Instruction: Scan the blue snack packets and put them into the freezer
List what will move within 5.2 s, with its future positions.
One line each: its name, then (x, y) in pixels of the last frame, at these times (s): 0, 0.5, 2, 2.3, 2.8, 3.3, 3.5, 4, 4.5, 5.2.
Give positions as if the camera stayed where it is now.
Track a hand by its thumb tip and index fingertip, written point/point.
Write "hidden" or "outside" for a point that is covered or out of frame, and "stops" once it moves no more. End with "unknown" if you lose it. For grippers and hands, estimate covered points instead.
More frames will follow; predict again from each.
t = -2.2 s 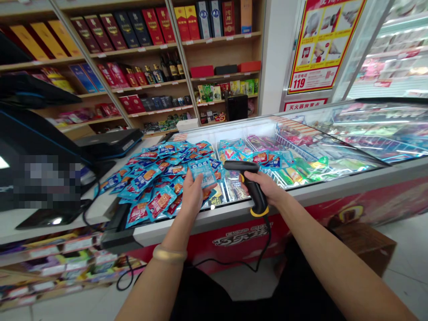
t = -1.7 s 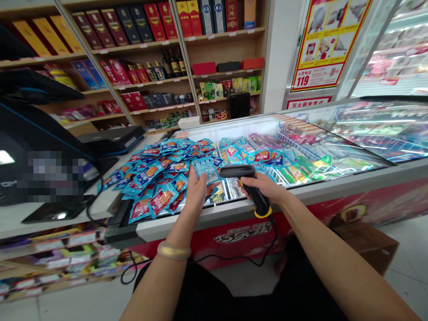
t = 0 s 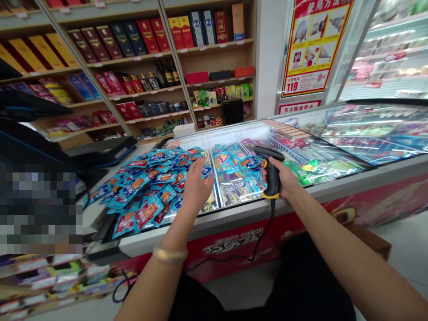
black and yellow barcode scanner: (271, 169) (241, 184) (235, 195) (247, 184) (283, 168) (273, 170) (243, 181) (223, 194) (226, 193) (223, 197)
blue snack packet: (148, 212) (153, 206) (199, 182) (204, 175) (258, 159) hidden hidden hidden hidden hidden
blue snack packet: (179, 202) (179, 202) (179, 202) (179, 202) (179, 202) (179, 202) (182, 203) (190, 203) (180, 202) (177, 191)
left hand: (210, 175)/(209, 159) (166, 212)/(165, 196) (204, 190)/(203, 180) (207, 180)/(205, 167) (258, 166)/(254, 153) (231, 175)/(227, 157) (206, 193)/(200, 176) (204, 204)/(198, 193) (196, 199)/(188, 181) (171, 183)/(181, 179)
right hand: (266, 156)/(263, 165) (233, 171)/(233, 180) (225, 188)/(227, 196) (242, 173)/(238, 180) (281, 155)/(277, 163) (269, 157)/(265, 166) (237, 168)/(236, 177) (215, 184)/(217, 192) (217, 183)/(218, 190) (215, 188)/(216, 195)

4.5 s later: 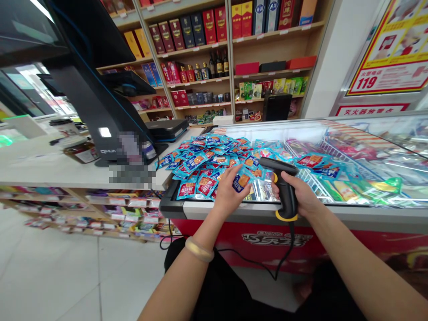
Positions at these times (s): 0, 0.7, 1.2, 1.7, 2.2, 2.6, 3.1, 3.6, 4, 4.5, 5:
black and yellow barcode scanner: (285, 185) (283, 187) (283, 191) (329, 174) (350, 165) (340, 167) (285, 181) (287, 184) (287, 182) (285, 186) (288, 183)
blue snack packet: (241, 181) (234, 171) (238, 172) (272, 155) (317, 154) hidden hidden hidden hidden hidden hidden
blue snack packet: (206, 186) (206, 186) (206, 186) (206, 186) (206, 186) (206, 186) (203, 184) (209, 170) (236, 165) (240, 167) (244, 166)
left hand: (249, 183)/(243, 165) (226, 163)/(233, 162) (233, 163)/(237, 163) (279, 157)/(275, 149) (316, 165)/(315, 152) (282, 167)/(280, 150) (210, 194)/(207, 177) (210, 173)/(212, 169) (241, 168)/(233, 168) (246, 171)/(240, 172) (246, 167)/(244, 169)
right hand: (278, 172)/(274, 180) (278, 176)/(273, 184) (276, 180)/(270, 188) (329, 159)/(315, 169) (349, 148)/(340, 158) (338, 151)/(327, 161) (282, 166)/(275, 176) (283, 168)/(276, 178) (285, 169)/(276, 179) (281, 174)/(273, 184) (286, 169)/(278, 179)

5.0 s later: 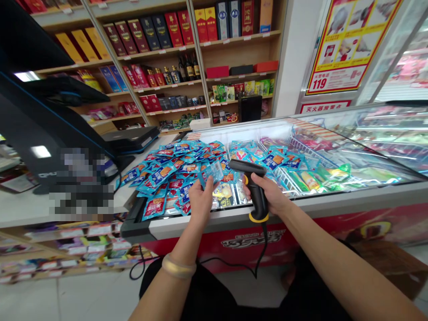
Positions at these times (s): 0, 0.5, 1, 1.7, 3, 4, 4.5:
black and yellow barcode scanner: (255, 186) (313, 163) (309, 161) (261, 184) (258, 190) (299, 169) (309, 160)
blue snack packet: (212, 175) (280, 155) hidden hidden hidden hidden hidden
blue snack packet: (187, 192) (187, 192) (187, 192) (194, 189) (222, 177) (260, 168) (280, 151)
left hand: (215, 175)/(215, 177) (284, 168)/(283, 152) (285, 175)/(281, 153) (194, 198)/(193, 179) (223, 176)/(222, 170) (254, 171)/(259, 164) (283, 166)/(280, 156)
right hand: (251, 174)/(247, 183) (311, 147)/(305, 158) (307, 144)/(300, 155) (256, 169)/(252, 179) (251, 179)/(249, 189) (297, 154)/(290, 165) (306, 143)/(302, 156)

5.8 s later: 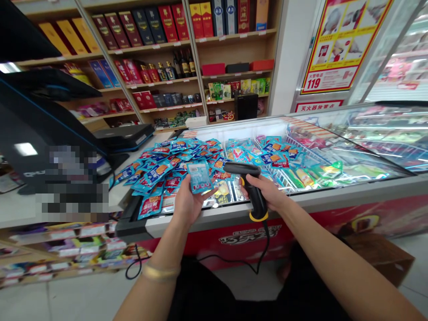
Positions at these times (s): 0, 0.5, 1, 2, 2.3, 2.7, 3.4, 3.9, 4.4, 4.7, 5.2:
black and yellow barcode scanner: (252, 186) (251, 187) (252, 189) (308, 167) (300, 167) (248, 182) (248, 187) stops
blue snack packet: (199, 177) (213, 171) (214, 173) (272, 155) hidden hidden hidden hidden hidden hidden hidden
left hand: (192, 173)/(200, 170) (216, 177)/(216, 171) (215, 177)/(217, 170) (280, 170)/(272, 152) (250, 170)/(246, 153) (210, 184)/(202, 166) (211, 186)/(203, 174) (206, 188)/(206, 175) (201, 175)/(202, 174) (203, 178)/(199, 180) (205, 179)/(200, 183)
right hand: (245, 175)/(241, 185) (245, 177)/(242, 187) (244, 178)/(241, 187) (309, 149)/(299, 162) (299, 152)/(291, 164) (243, 166)/(241, 179) (241, 174)/(238, 184) (240, 175)/(238, 185) (240, 174)/(238, 185) (240, 175)/(238, 184) (239, 178)/(238, 187)

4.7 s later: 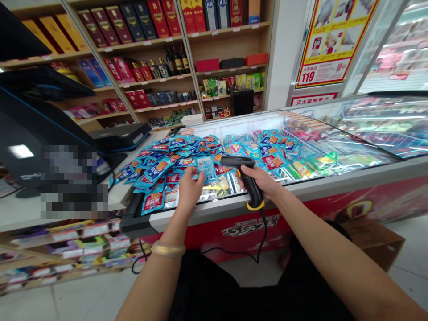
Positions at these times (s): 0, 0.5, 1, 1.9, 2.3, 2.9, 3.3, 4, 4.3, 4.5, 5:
black and yellow barcode scanner: (247, 179) (247, 181) (263, 170) (297, 155) (260, 168) (259, 176) (260, 176) (259, 177) (261, 174) (273, 166) (302, 152)
blue snack packet: (206, 167) (207, 167) (224, 160) hidden hidden hidden hidden hidden hidden hidden hidden
blue snack packet: hidden hidden hidden hidden (222, 172) (224, 173) (218, 166) (219, 165) (221, 164) (231, 158) (268, 150)
left hand: (203, 172)/(199, 175) (205, 173)/(200, 178) (222, 166)/(220, 167) (259, 162)/(256, 152) (225, 178)/(224, 173) (224, 179)/(228, 171) (217, 167)/(217, 172) (220, 170)/(217, 168) (220, 169)/(219, 168) (229, 162)/(229, 157) (269, 157)/(268, 150)
right hand: (239, 166)/(238, 177) (239, 170)/(238, 180) (259, 155)/(253, 167) (295, 139)/(288, 152) (256, 152)/(252, 164) (252, 162)/(248, 173) (255, 162)/(251, 174) (253, 166)/(250, 176) (256, 161)/(250, 171) (270, 151)/(263, 162) (303, 136)/(295, 149)

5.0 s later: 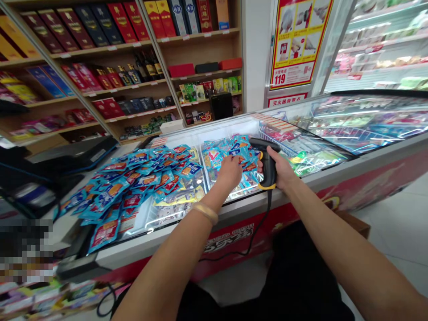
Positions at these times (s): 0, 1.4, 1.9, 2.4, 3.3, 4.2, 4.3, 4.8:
black and yellow barcode scanner: (267, 160) (221, 195) (218, 199) (221, 195) (269, 161) (212, 195) stops
blue snack packet: hidden (175, 183) hidden hidden (237, 155) hidden hidden hidden
left hand: (240, 166)/(240, 158) (170, 181)/(170, 176) unknown
right hand: (266, 145)/(261, 158) (208, 186)/(212, 195) (203, 193)/(212, 199) (208, 185)/(212, 194) (266, 146)/(264, 158) (201, 182)/(203, 192) (202, 182)/(203, 193) (199, 186)/(203, 195)

